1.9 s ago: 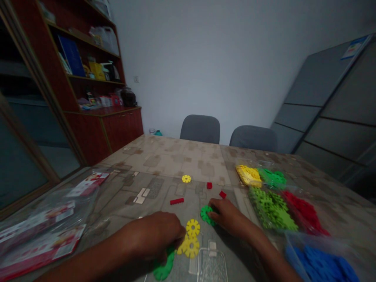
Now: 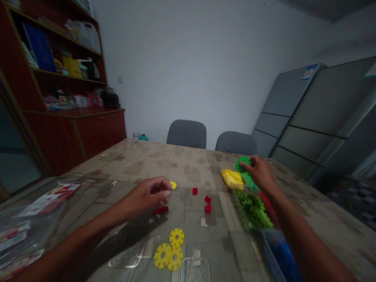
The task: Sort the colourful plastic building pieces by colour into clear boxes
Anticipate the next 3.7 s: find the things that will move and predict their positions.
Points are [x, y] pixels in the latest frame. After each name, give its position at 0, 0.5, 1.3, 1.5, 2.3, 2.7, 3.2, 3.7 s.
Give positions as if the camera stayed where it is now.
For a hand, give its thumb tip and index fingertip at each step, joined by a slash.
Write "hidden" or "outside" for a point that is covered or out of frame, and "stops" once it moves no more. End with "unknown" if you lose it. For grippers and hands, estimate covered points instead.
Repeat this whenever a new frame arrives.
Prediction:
yellow snowflake disc: [163, 255] [163, 255] [163, 255] [163, 255] [157, 256] [154, 262] [150, 265] [232, 179]
pair of yellow snowflake discs: [176, 248] [176, 248] [176, 250] [180, 245] [181, 249] [163, 258] [154, 262] [234, 179]
left hand: [172, 194]/[169, 194] [161, 192]/[166, 189] [170, 192]/[175, 189] [168, 194]/[171, 187] [153, 262]/[158, 249] [152, 230]/[156, 226] [152, 220]/[154, 218] [152, 218]/[154, 216]

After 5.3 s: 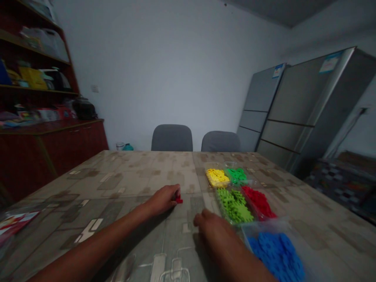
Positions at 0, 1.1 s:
left hand: [175, 205]/[177, 200] [207, 204]/[213, 197]

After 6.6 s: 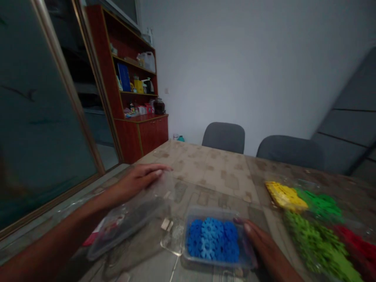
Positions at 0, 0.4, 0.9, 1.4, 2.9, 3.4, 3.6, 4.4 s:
clear box of blue pieces: [214, 239] [219, 246] [221, 251] [230, 256] hidden [234, 270] [235, 274] [239, 268]
plain translucent lid: [134, 213] [217, 242] [218, 242] [230, 249] hidden [234, 264] [234, 268] [239, 261]
left hand: [175, 177]/[181, 175] [235, 210]/[241, 216] [238, 216]/[244, 221] [204, 207]/[200, 210] unknown
right hand: [245, 225]/[234, 223] [245, 226]/[233, 224] [252, 225]/[244, 236] [258, 236]/[248, 238] unknown

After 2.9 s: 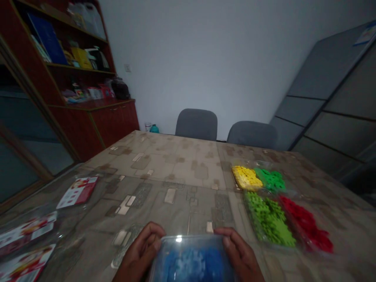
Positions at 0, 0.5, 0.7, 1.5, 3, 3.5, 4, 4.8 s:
clear box of blue pieces: hidden [194, 270] [194, 275] [199, 266] [302, 199] [365, 255] outside outside
plain translucent lid: hidden [194, 264] [194, 268] [199, 259] [306, 190] [371, 247] outside outside

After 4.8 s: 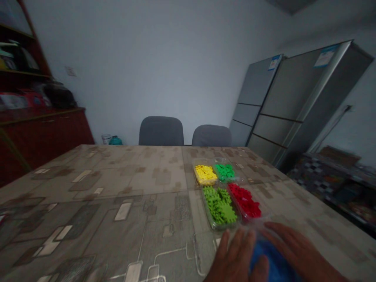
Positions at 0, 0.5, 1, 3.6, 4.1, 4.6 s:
clear box of blue pieces: [267, 257] [285, 202] [266, 201] hidden [244, 201] [244, 201]
plain translucent lid: [267, 251] [287, 197] [266, 197] hidden [244, 196] [244, 196]
clear box of lime green pieces: [219, 207] [219, 207] [221, 208] [137, 279] [134, 281] [137, 279]
small clear lid with red label: outside outside outside outside outside [12, 234]
left hand: [256, 268]/[247, 234] [227, 236]/[236, 221] [206, 203]/[210, 200] outside outside [16, 205]/[29, 195]
right hand: [275, 256]/[259, 235] [289, 206]/[286, 195] [252, 203]/[248, 192] [150, 229]/[153, 250] [148, 233]/[152, 248] [156, 220]/[156, 240]

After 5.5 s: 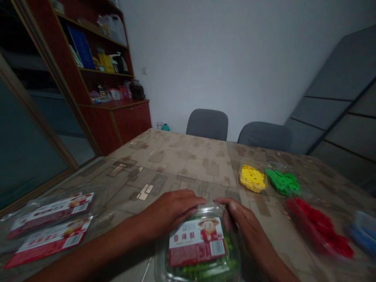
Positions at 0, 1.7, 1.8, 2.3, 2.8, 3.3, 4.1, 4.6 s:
clear box of lime green pieces: [199, 255] [200, 246] [200, 246] [200, 246] [212, 251] [199, 253] [202, 257] [201, 257]
small clear lid with red label: [197, 240] [137, 186] stops
clear lid with maroon label: [52, 214] [46, 215] [47, 215] [104, 218] [186, 224] [200, 235] [201, 242] [200, 241]
left hand: [199, 210]/[209, 208] [84, 226]/[104, 198] [85, 224]/[105, 199] unknown
right hand: [229, 202]/[213, 204] [225, 207]/[218, 206] [225, 206]/[218, 206] [228, 204]/[219, 205] [217, 217]/[208, 206] [223, 208]/[215, 204] [228, 219]/[219, 223] [226, 214]/[223, 227]

